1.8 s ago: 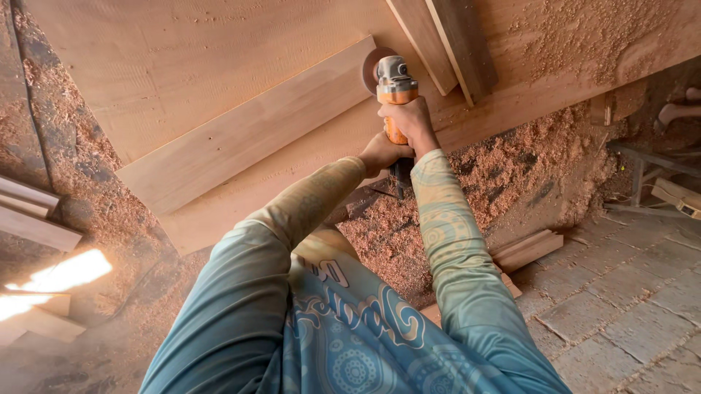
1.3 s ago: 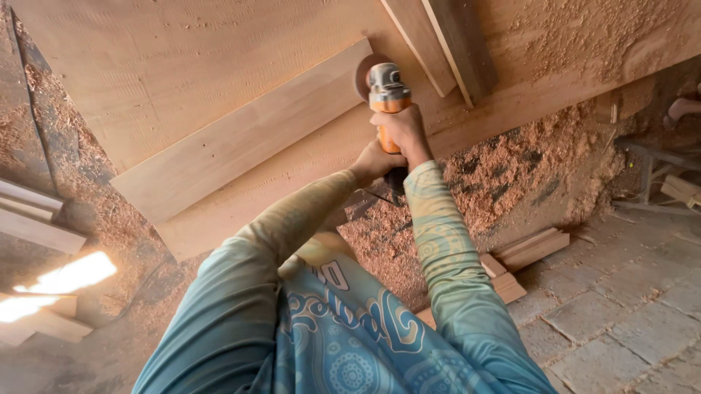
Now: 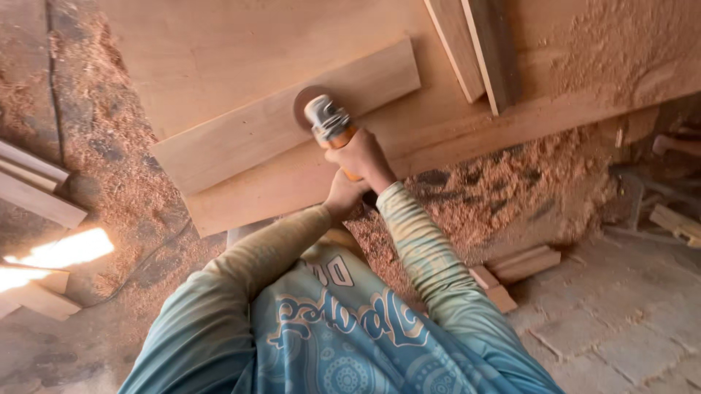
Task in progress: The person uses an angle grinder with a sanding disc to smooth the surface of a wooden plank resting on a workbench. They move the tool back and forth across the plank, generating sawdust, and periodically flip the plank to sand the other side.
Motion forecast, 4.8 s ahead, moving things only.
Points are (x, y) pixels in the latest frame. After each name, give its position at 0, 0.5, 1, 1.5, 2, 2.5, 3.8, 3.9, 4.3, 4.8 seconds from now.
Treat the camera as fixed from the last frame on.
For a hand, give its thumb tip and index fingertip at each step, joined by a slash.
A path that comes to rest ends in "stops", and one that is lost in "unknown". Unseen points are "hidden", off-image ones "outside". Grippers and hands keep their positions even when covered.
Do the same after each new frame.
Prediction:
orange angle grinder: (337, 136) (418, 110) (389, 108) (264, 150) (263, 163) (308, 194) (235, 206) (239, 203) (281, 191) (354, 168)
light wooden plank: (287, 115) (287, 115) (287, 115) (287, 115) (287, 115) (280, 116) (292, 133) (295, 129) (301, 132) (304, 134)
left hand: (377, 180)/(373, 170) (435, 159)/(430, 148) (413, 158)/(407, 149) (311, 187)/(308, 174) (185, 174)/(166, 173) (189, 156)/(166, 140) (193, 173)/(192, 157) (196, 174)/(191, 157) (196, 177)/(193, 161) (202, 172)/(199, 160)
right hand: (330, 151)/(342, 139) (404, 117)/(407, 112) (376, 119)/(380, 112) (256, 167)/(269, 154) (250, 180)/(259, 169) (291, 203)/(297, 192) (226, 225)/(244, 211) (229, 225)/(246, 210) (270, 209)/(284, 198) (339, 181)/(345, 174)

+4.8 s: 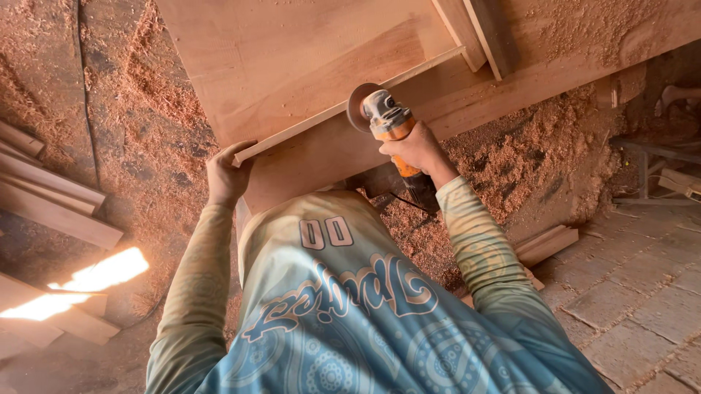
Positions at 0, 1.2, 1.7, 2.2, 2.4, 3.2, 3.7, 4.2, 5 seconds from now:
orange angle grinder: (396, 134) (469, 82) (374, 126) (294, 163) (304, 159) (292, 157) (324, 145) (290, 161) (344, 132)
light wooden plank: (348, 106) (350, 103) (348, 104) (338, 104) (341, 99) (340, 91) (341, 96) (340, 92) (344, 87)
right hand: (384, 147)/(388, 141) (455, 89)/(457, 77) (363, 141)/(365, 133) (286, 181)/(295, 170) (300, 178)/(305, 168) (285, 175)/(292, 160) (312, 158)/(316, 150) (282, 177)/(292, 162) (334, 145)/(342, 138)

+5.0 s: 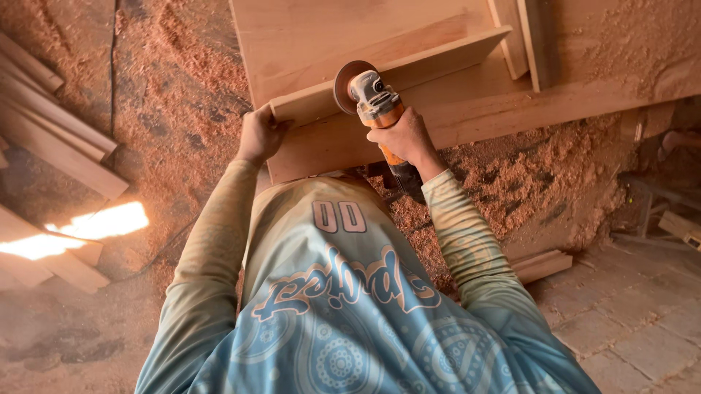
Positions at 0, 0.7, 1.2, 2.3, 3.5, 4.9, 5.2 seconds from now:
orange angle grinder: (384, 121) (500, 93) (566, 86) (430, 166) (348, 158) (473, 85) (502, 65)
light wooden plank: (392, 77) (395, 86) (396, 82) (405, 75) (400, 61) (406, 64) (406, 67)
left hand: (291, 120)/(287, 106) (299, 126)/(295, 119) (302, 126)/(298, 119) (297, 127)/(303, 141) (299, 127)/(301, 110) (303, 126)/(308, 113) (306, 125)/(308, 114)
right hand: (373, 132)/(381, 127) (486, 97)/(488, 89) (557, 79)/(561, 73) (415, 174)/(415, 155) (342, 177)/(351, 164) (461, 98)/(462, 90) (486, 75)/(489, 66)

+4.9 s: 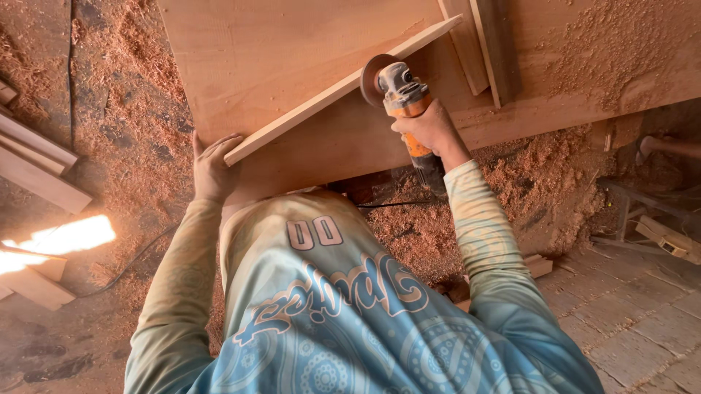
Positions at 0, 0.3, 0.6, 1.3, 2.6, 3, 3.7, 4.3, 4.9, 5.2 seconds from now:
orange angle grinder: (409, 112) (441, 89) (473, 66) (380, 109) (289, 202) (284, 194) (387, 124) (485, 61) (498, 123) (478, 132)
light wooden plank: (344, 88) (357, 85) (363, 85) (311, 105) (270, 119) (268, 119) (296, 95) (339, 75) (344, 105) (357, 123)
left hand: (238, 152)/(242, 140) (240, 152)/(242, 141) (234, 158)/(241, 144) (239, 157)/(240, 145) (239, 152)/(243, 135) (237, 153)/(237, 136) (231, 150)/(237, 134) (230, 150)/(234, 131) (218, 142)/(231, 137) (250, 128)/(260, 131)
right hand: (397, 125)/(399, 116) (425, 100)/(428, 90) (455, 72)/(460, 63) (368, 126)/(368, 110) (280, 223)/(291, 209) (278, 213)/(291, 200) (374, 138)/(376, 128) (467, 66)/(470, 53) (492, 114)/(492, 107) (471, 129)/(469, 118)

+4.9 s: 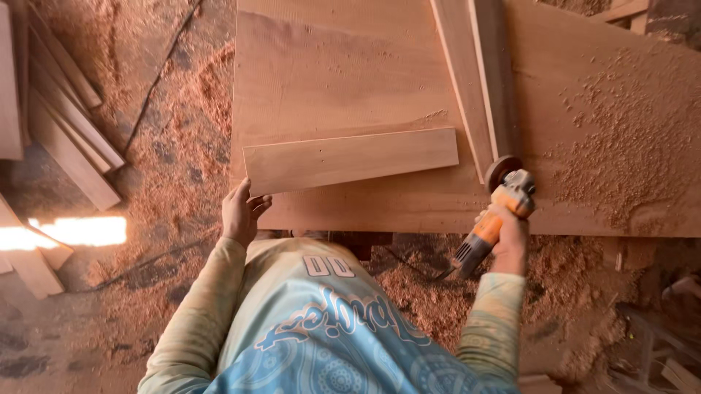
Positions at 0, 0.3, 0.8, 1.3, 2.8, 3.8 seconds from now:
orange angle grinder: (498, 216) (478, 218) (415, 194) (233, 190) (255, 205) (466, 299)
light wooden plank: (353, 159) (355, 160) (256, 114) (139, 154) outside outside
left hand: (246, 176)/(258, 175) (275, 170)/(283, 175) (170, 211)/(178, 194) (99, 248)/(106, 239) (207, 240)/(215, 235) (365, 278)/(368, 277)
right hand: (493, 205)/(495, 200) (471, 214)/(471, 204) (408, 194)/(406, 178) (221, 202)/(219, 185) (242, 214)/(246, 197) (453, 298)/(461, 284)

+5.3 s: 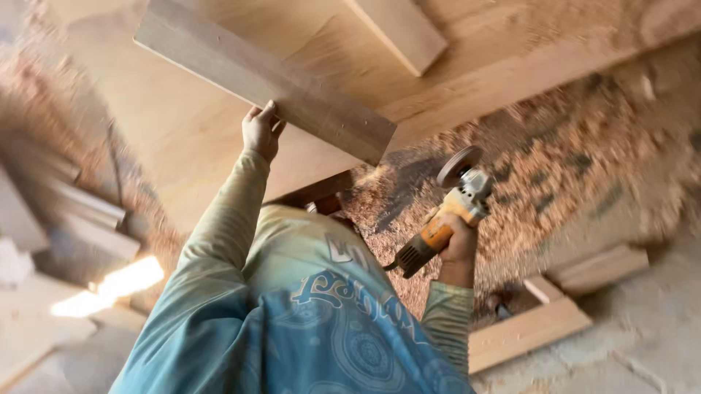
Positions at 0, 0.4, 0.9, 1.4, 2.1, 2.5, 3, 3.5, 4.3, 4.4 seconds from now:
orange angle grinder: (449, 214) (364, 194) (381, 202) (392, 202) (328, 186) (281, 178) (406, 150) (437, 136) (372, 153) (360, 156)
dark wooden plank: (266, 82) (188, 169) (206, 146) (228, 166) (268, 143) (280, 141) (302, 138) (312, 137) stops
left hand: (271, 107)/(273, 109) (206, 178)/(208, 185) (207, 119)/(221, 138) (249, 165)/(260, 166) (187, 196)/(169, 180) (208, 194)/(194, 179) (219, 181)/(204, 183) (226, 189)/(208, 190) (227, 187)/(216, 183) (226, 187)/(216, 181)
right hand: (444, 218)/(447, 199) (358, 198)/(354, 178) (374, 202)/(373, 183) (384, 204)/(383, 184) (316, 192)/(320, 178) (269, 188)/(280, 181) (391, 156)/(395, 147) (420, 134)/(424, 129) (358, 157)/(364, 152) (346, 161)/(351, 156)

